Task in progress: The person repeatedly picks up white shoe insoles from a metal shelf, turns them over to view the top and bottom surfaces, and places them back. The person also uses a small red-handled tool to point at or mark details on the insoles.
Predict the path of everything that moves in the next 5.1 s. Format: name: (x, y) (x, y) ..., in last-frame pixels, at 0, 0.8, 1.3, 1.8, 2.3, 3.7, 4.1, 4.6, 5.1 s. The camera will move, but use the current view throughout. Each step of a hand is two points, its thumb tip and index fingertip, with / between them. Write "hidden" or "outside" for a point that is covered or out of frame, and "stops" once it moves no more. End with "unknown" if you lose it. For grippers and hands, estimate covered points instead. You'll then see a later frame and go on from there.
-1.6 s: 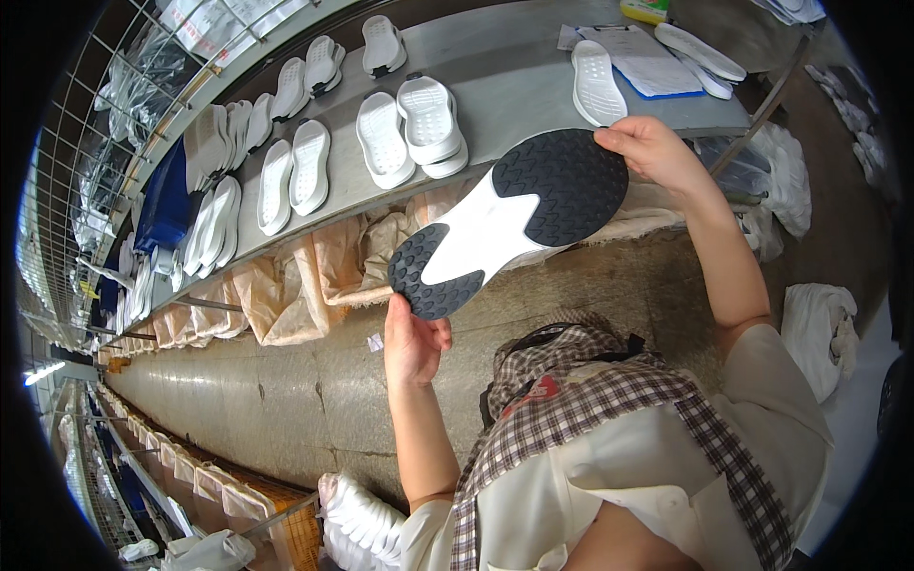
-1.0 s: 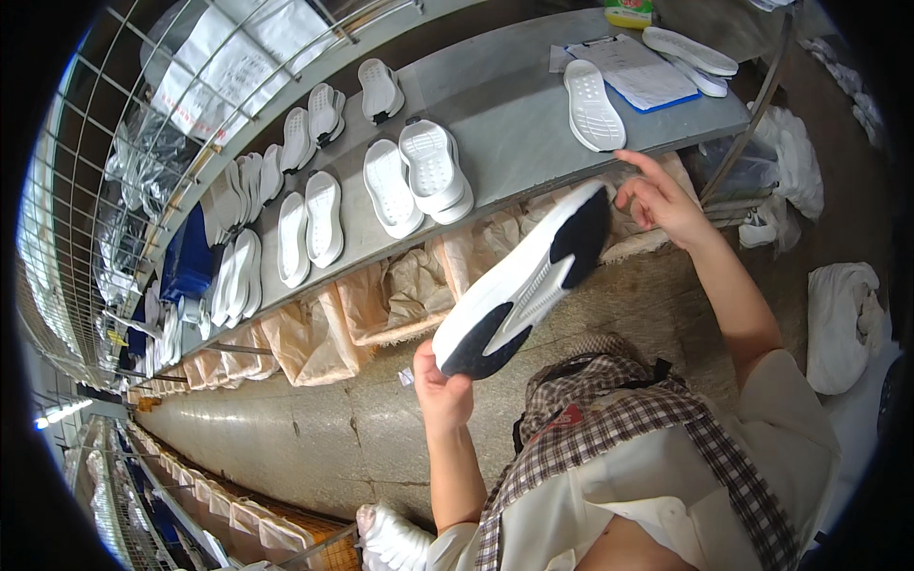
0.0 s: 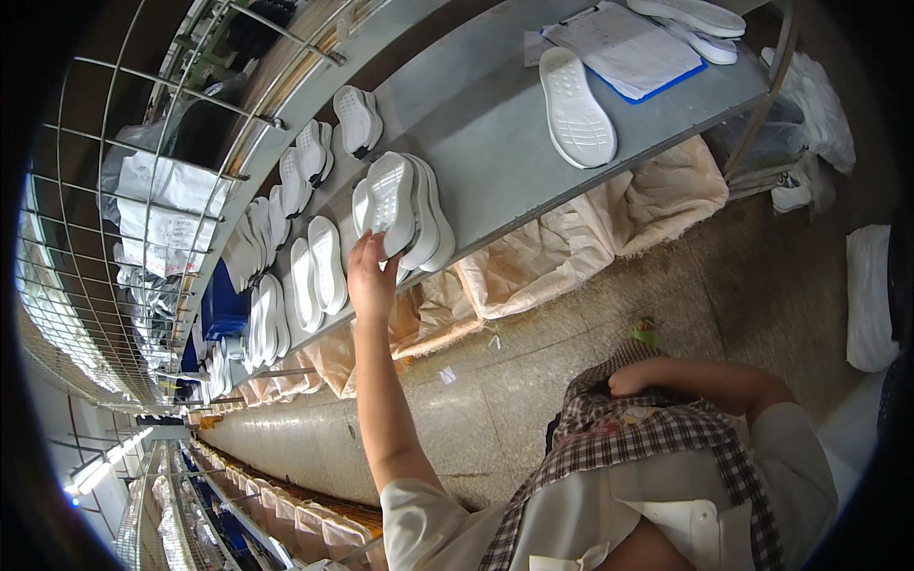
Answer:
white sole with black tread: (576, 107) (576, 107) (567, 115) (575, 151) (635, 309) (513, 383) (509, 366) (522, 332) (573, 270)
red-handled tool: hidden hidden hidden hidden (641, 305) (541, 405) (621, 389) (658, 341) hidden
left hand: (395, 254)/(381, 236) (535, 221)/(524, 185) (545, 140)/(530, 133) (531, 181)/(532, 162) (566, 302)/(589, 278) (527, 412)/(482, 365) (522, 395)/(473, 355) (523, 360)/(486, 349) (564, 310)/(521, 269)
right hand: (613, 396)/(620, 397) (609, 385)/(614, 383) (628, 366)/(628, 366) (695, 277)/(687, 263) (639, 330)/(632, 281) (490, 386)/(498, 389) (584, 370)/(577, 364) (680, 347)/(686, 337) (617, 376)/(621, 372)

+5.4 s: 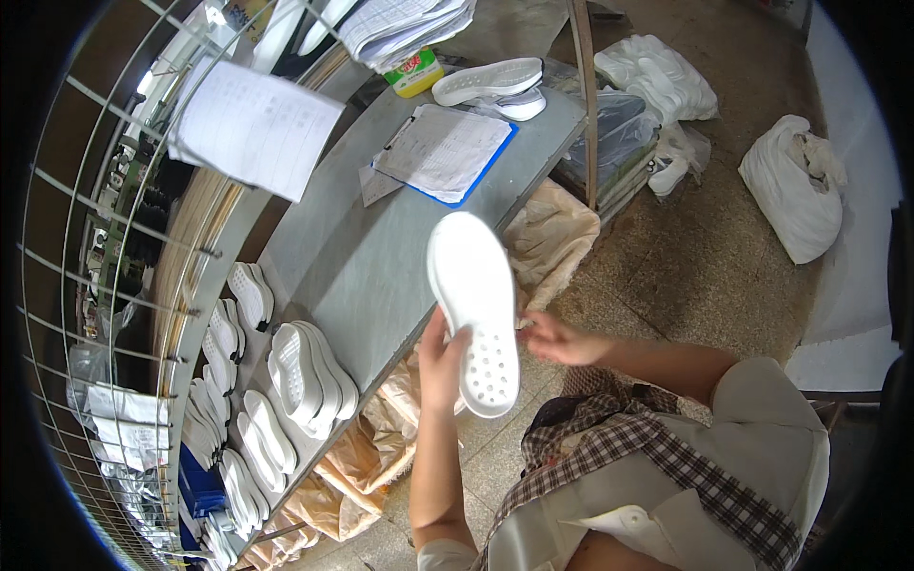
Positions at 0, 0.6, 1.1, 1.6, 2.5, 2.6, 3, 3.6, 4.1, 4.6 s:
white sole with black tread: (476, 313) (509, 169) (503, 179) (463, 227) (461, 236) stops
white sole with black tread: (249, 294) (249, 294) (249, 294) (249, 294) (248, 376) (248, 387) (253, 431) (347, 555) (354, 559) (353, 560)
white sole with black tread: (264, 300) (264, 300) (264, 300) (264, 300) (265, 392) (266, 404) (273, 454) (342, 555) stops
left hand: (469, 333)/(453, 300) (493, 347)/(479, 327) (487, 447)/(475, 432) (473, 519)/(466, 509) (424, 506)/(422, 503) (420, 506)/(417, 503) (333, 526)/(324, 511) (343, 553)/(339, 539) stops
right hand: (524, 346)/(515, 330) (519, 179)/(524, 195) (516, 181)/(527, 195) (467, 213)/(475, 226) (267, 273)/(270, 272) (261, 272)/(263, 272) (262, 441)/(263, 428) (304, 570)/(303, 568) (306, 569)/(312, 570) outside

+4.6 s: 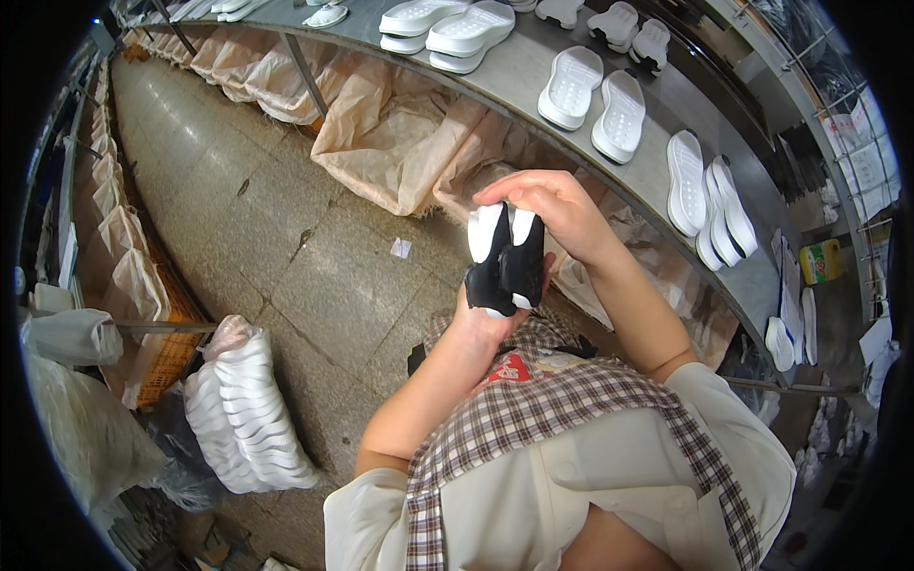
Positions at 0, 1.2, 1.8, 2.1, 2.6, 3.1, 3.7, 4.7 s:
white sole with black tread: (488, 261) (423, 234) (414, 228) (407, 232) (407, 223) (417, 212) (421, 208) (466, 246)
white sole with black tread: (526, 258) (461, 206) (455, 200) (451, 199) (456, 184) (474, 167) (475, 167) (500, 180)
left hand: (496, 244)/(520, 234) (396, 215)/(455, 185) (416, 203)/(461, 172) (419, 204)/(461, 168) (426, 217)/(466, 176) (407, 219)/(424, 175) (414, 223)/(422, 180) (457, 232)/(446, 193)

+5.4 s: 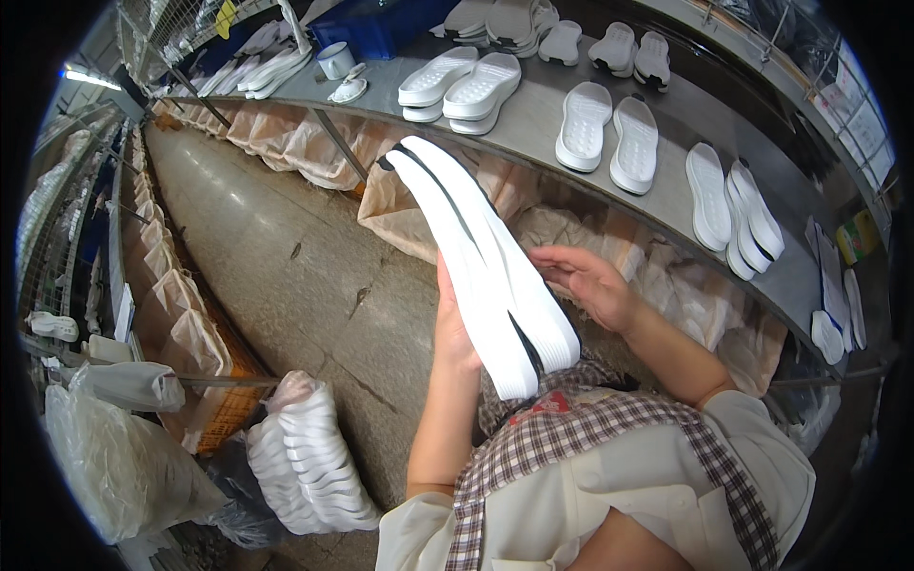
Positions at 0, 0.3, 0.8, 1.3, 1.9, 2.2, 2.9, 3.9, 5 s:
white sole with black tread: (468, 278) (466, 273) (449, 309) (485, 289) (522, 268) (530, 254) (556, 276) (757, 350) (815, 318)
white sole with black tread: (500, 257) (500, 252) (445, 267) (465, 277) (544, 245) (585, 223) (719, 192) stops
white sole with black tread: (854, 307) (854, 307) (854, 307) (854, 307) (854, 307) (854, 307) (854, 307) (854, 307) (834, 350)
left hand: (484, 278)/(470, 245) (475, 287)/(450, 236) (425, 277)/(470, 243) (453, 261)/(491, 237) (526, 266)/(530, 244) (539, 256)/(551, 243) (551, 258)/(567, 249) (758, 349)/(755, 339) (808, 348)/(799, 337)
right hand: (567, 278)/(532, 251) (561, 312)/(532, 265) (525, 357)/(503, 298) (558, 387)/(575, 276) (582, 346)/(585, 282) (636, 309)/(624, 270) (737, 221)/(716, 206) (852, 346)/(849, 351) (872, 315)/(867, 310)

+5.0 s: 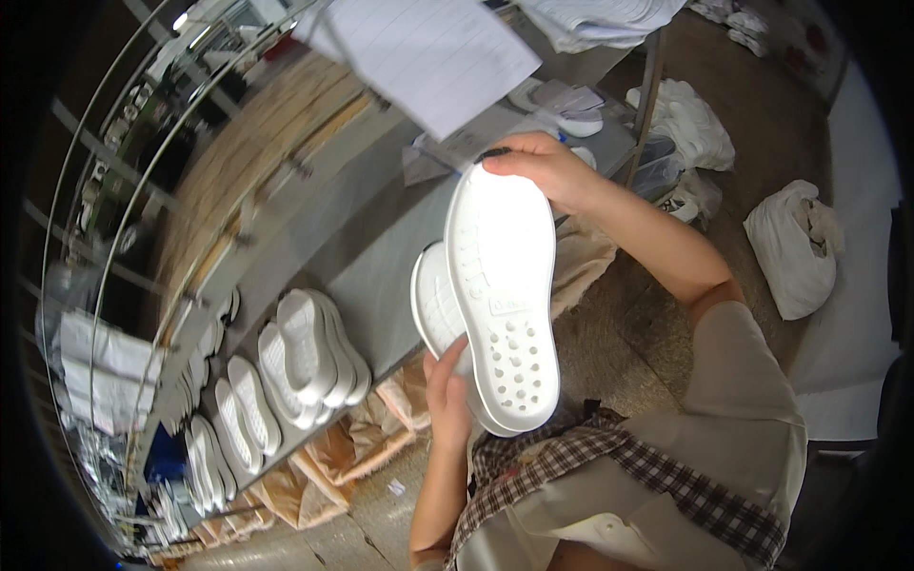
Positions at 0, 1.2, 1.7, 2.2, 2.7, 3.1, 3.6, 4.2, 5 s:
white sole with black tread: (440, 314) (305, 530) (324, 520) (327, 524) (284, 538) (284, 543) (286, 552) (286, 540) (278, 533)
white sole with black tread: (503, 293) (363, 512) (375, 509) (386, 515) (326, 528) (329, 514) (329, 522) (339, 522) (349, 518)
left hand: (455, 375)/(460, 343) (368, 535)/(344, 521) (381, 524)/(355, 512) (381, 524)/(359, 515) (337, 542)/(325, 514) (322, 535)/(318, 512) (321, 538)/(314, 523) (305, 558)/(307, 522) (336, 549)/(329, 531)
right hand: (486, 161)/(477, 169) (384, 528)/(353, 505) (388, 528)/(356, 512) (385, 531)/(354, 521) (378, 550)/(336, 533) (376, 563)/(346, 541) (368, 570)/(342, 544) (332, 520)/(320, 505) (337, 514)/(333, 531)

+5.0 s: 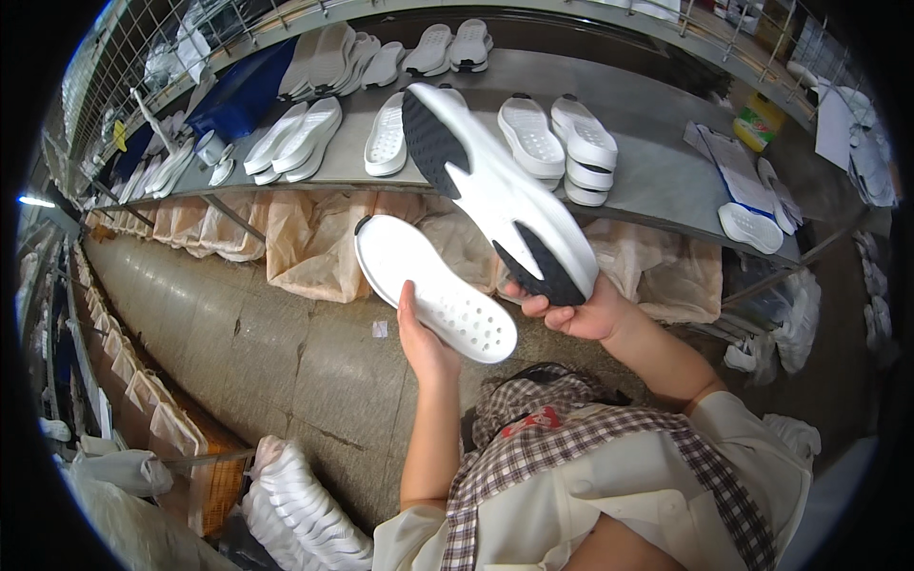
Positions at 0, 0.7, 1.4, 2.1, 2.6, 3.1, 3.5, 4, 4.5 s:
white sole with black tread: (497, 196) (544, 174) (523, 120) (525, 129) stops
white sole with black tread: (433, 290) (439, 296) (432, 308) (434, 269) (467, 267) (468, 255) (465, 251) (460, 252) (456, 255)
left hand: (406, 302)/(409, 280) (433, 312)/(416, 288) (428, 327)/(407, 300) (450, 315)/(388, 282) (475, 318)/(421, 261) (478, 324)/(426, 266) (467, 326)/(424, 270) (465, 335)/(422, 271) (464, 337)/(422, 275)
right hand: (556, 245)/(518, 260) (565, 256)/(528, 252) (544, 143)/(538, 148) (498, 293)/(484, 261) (517, 309)/(497, 274) (527, 314)/(513, 264) (526, 320)/(520, 264) (526, 325)/(523, 267) unknown

